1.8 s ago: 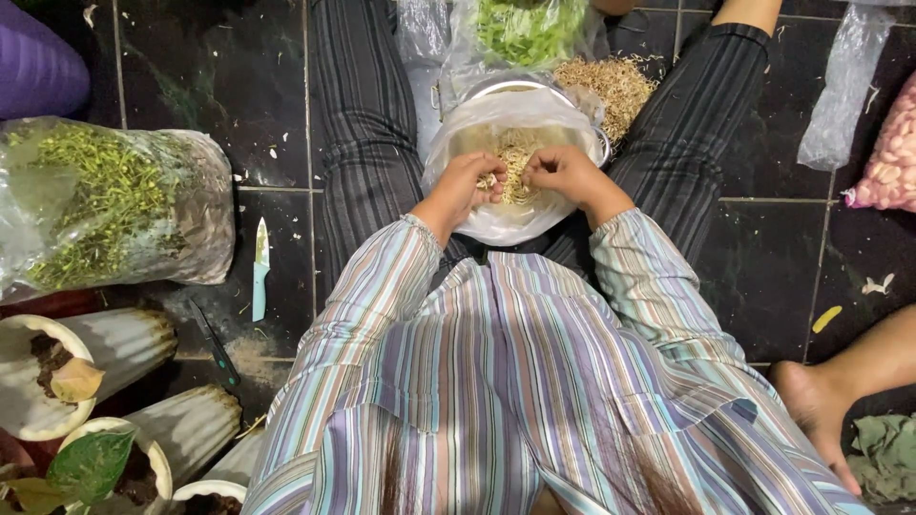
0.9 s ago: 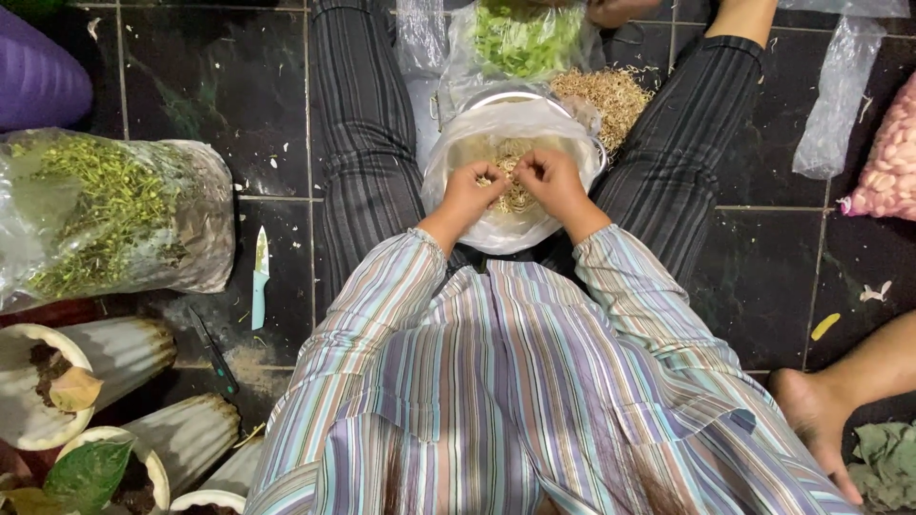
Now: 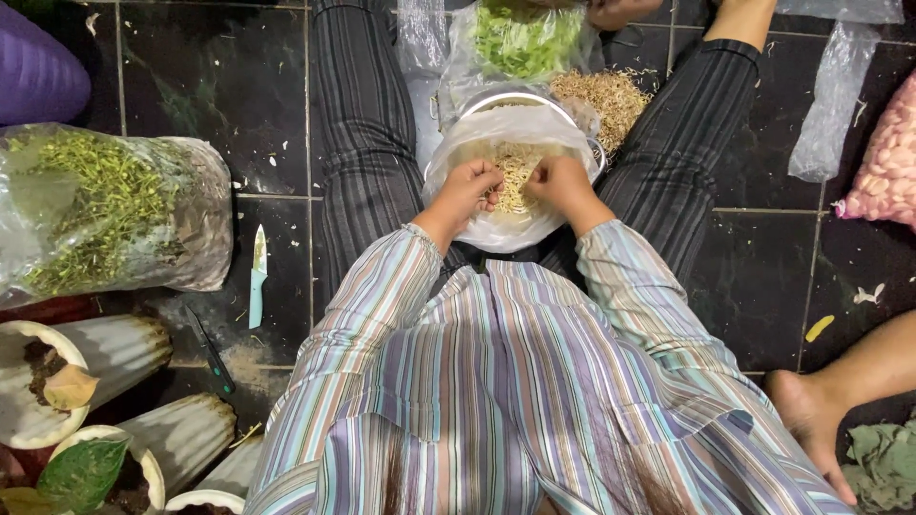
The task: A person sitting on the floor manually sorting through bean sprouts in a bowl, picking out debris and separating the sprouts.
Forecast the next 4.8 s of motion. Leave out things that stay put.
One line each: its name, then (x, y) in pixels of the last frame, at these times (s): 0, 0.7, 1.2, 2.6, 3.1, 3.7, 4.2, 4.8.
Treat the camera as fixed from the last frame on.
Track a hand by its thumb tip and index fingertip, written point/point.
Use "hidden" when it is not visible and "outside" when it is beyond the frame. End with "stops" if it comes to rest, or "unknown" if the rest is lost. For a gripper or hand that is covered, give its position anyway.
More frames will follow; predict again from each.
left hand: (502, 173)/(500, 176) (504, 181)/(503, 180) (506, 186)/(505, 185) (506, 174)/(505, 179) (502, 171)/(501, 169) (485, 158)/(484, 160) (506, 179)/(505, 181) (503, 173)/(502, 175)
right hand: (530, 183)/(536, 184) (526, 176)/(524, 176) (506, 175)/(509, 175) (515, 175)/(512, 174) (512, 182)/(512, 179) (519, 195)/(527, 189) (513, 191)/(513, 180) (514, 179)/(515, 174)

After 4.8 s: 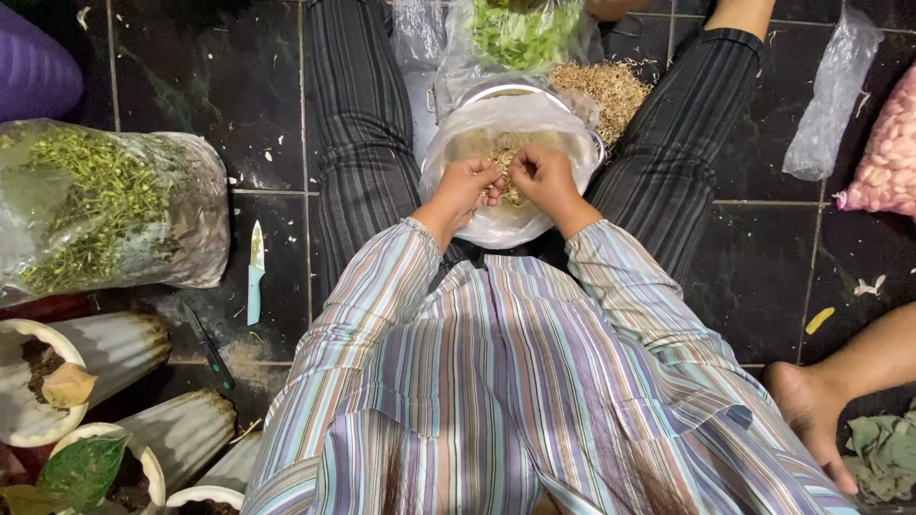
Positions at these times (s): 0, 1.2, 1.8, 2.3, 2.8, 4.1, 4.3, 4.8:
left hand: (500, 168)/(499, 170) (502, 173)/(502, 169) (499, 171)/(500, 163) (490, 164)/(488, 156) (493, 154)/(498, 170) (507, 180)/(505, 174) (505, 181)/(505, 176) (486, 151)/(491, 157)
right hand: (511, 173)/(512, 168) (508, 174)/(509, 173) (509, 174)/(509, 171) (519, 184)/(524, 179) (517, 174)/(515, 171) (512, 173)/(513, 169) (513, 170)/(514, 169) (535, 158)/(539, 160)

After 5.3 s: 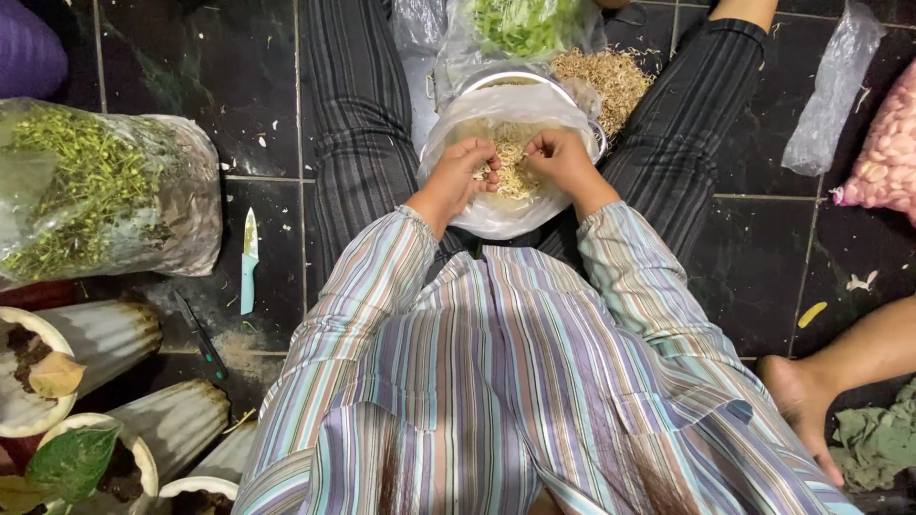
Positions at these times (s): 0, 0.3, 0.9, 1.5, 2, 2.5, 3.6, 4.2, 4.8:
left hand: (493, 145)/(492, 152) (498, 155)/(497, 156) (501, 161)/(502, 157) (502, 159)/(499, 157) (478, 142)/(482, 132) (483, 145)/(490, 143) (482, 142)/(478, 137) (480, 144)/(479, 136) (501, 160)/(498, 156)

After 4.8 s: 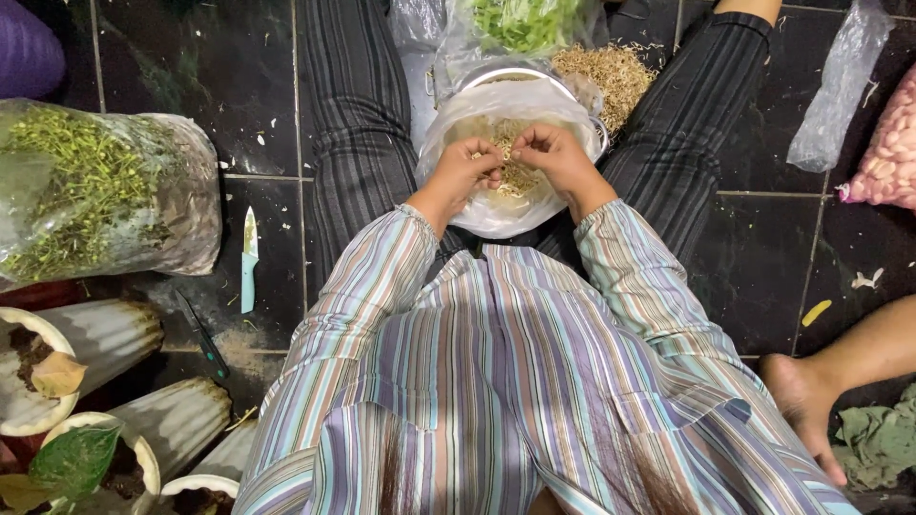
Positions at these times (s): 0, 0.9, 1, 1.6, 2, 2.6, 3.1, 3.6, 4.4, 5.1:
left hand: (502, 157)/(499, 154) (480, 140)/(485, 137) (480, 143)/(486, 137) (482, 136)/(484, 143) (486, 137)/(485, 144) (501, 149)/(503, 153) stops
right hand: (508, 155)/(512, 145) (526, 158)/(524, 145) (516, 161)/(515, 150) (517, 159)/(515, 150) (526, 147)/(526, 144) (507, 160)/(512, 149) (505, 156)/(509, 147) (502, 163)/(507, 153) (513, 159)/(508, 144) (509, 152)/(510, 147)

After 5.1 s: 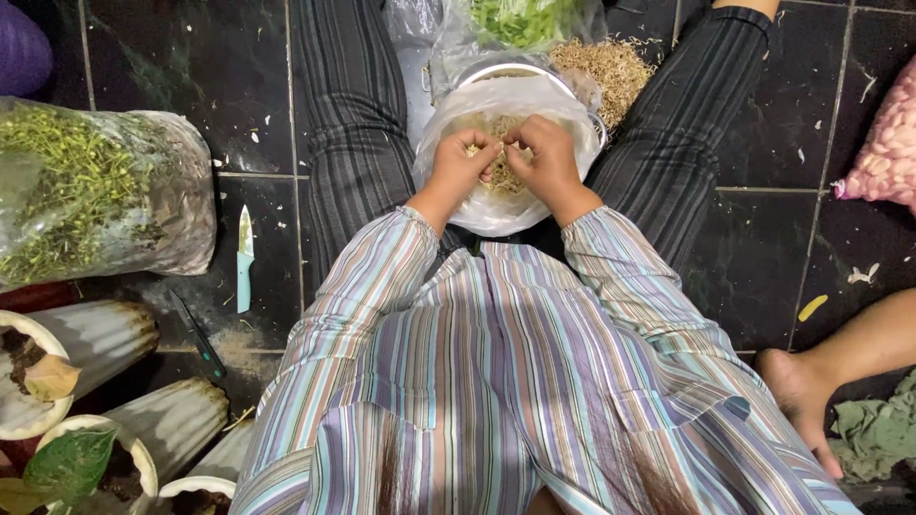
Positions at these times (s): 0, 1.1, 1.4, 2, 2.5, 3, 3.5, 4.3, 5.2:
left hand: (497, 145)/(495, 146) (485, 143)/(481, 138) (472, 134)/(479, 133) (481, 145)/(482, 141) (482, 140)/(485, 140) (494, 149)/(494, 149) (479, 143)/(481, 136) (489, 139)/(485, 142) (491, 142)/(487, 145)
right hand: (506, 147)/(506, 142) (521, 140)/(526, 139) (516, 153)/(514, 153) (520, 146)/(522, 143) (508, 152)/(508, 146) (509, 156)/(508, 153) (534, 147)/(528, 139) (539, 145)/(529, 135) (524, 151)/(526, 141)

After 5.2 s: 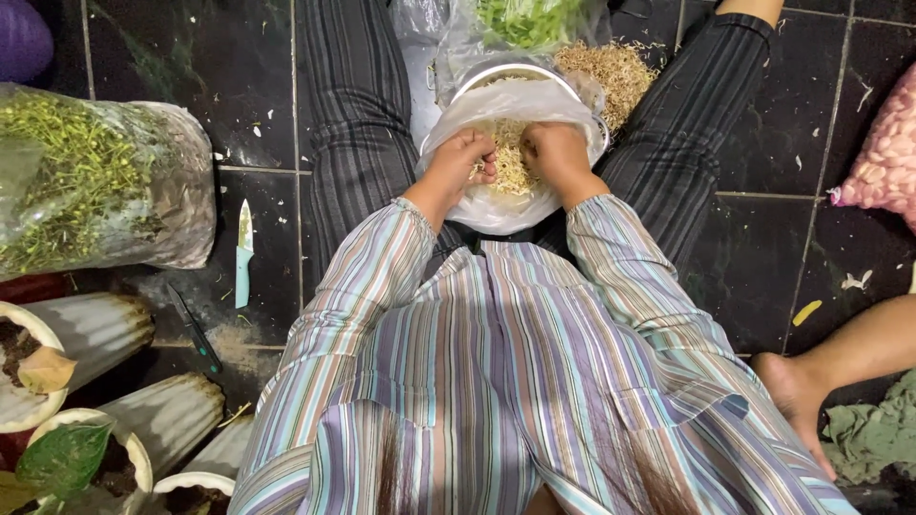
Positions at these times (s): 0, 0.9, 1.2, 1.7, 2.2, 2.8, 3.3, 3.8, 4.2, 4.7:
left hand: (494, 142)/(490, 145) (504, 145)/(502, 147) (498, 142)/(494, 145) (487, 134)/(488, 138) (504, 150)/(505, 151) (513, 170)/(512, 163) (513, 171)/(512, 164) (493, 144)/(498, 146) (494, 139)/(494, 144) (499, 154)/(503, 147)
right hand: (527, 152)/(528, 141) (507, 145)/(511, 139) (514, 140)/(514, 137) (525, 189)/(533, 179) (529, 165)/(530, 160) (520, 158)/(522, 152) (517, 160)/(520, 153) (531, 159)/(522, 155) (516, 174)/(519, 169) (524, 155)/(524, 142)

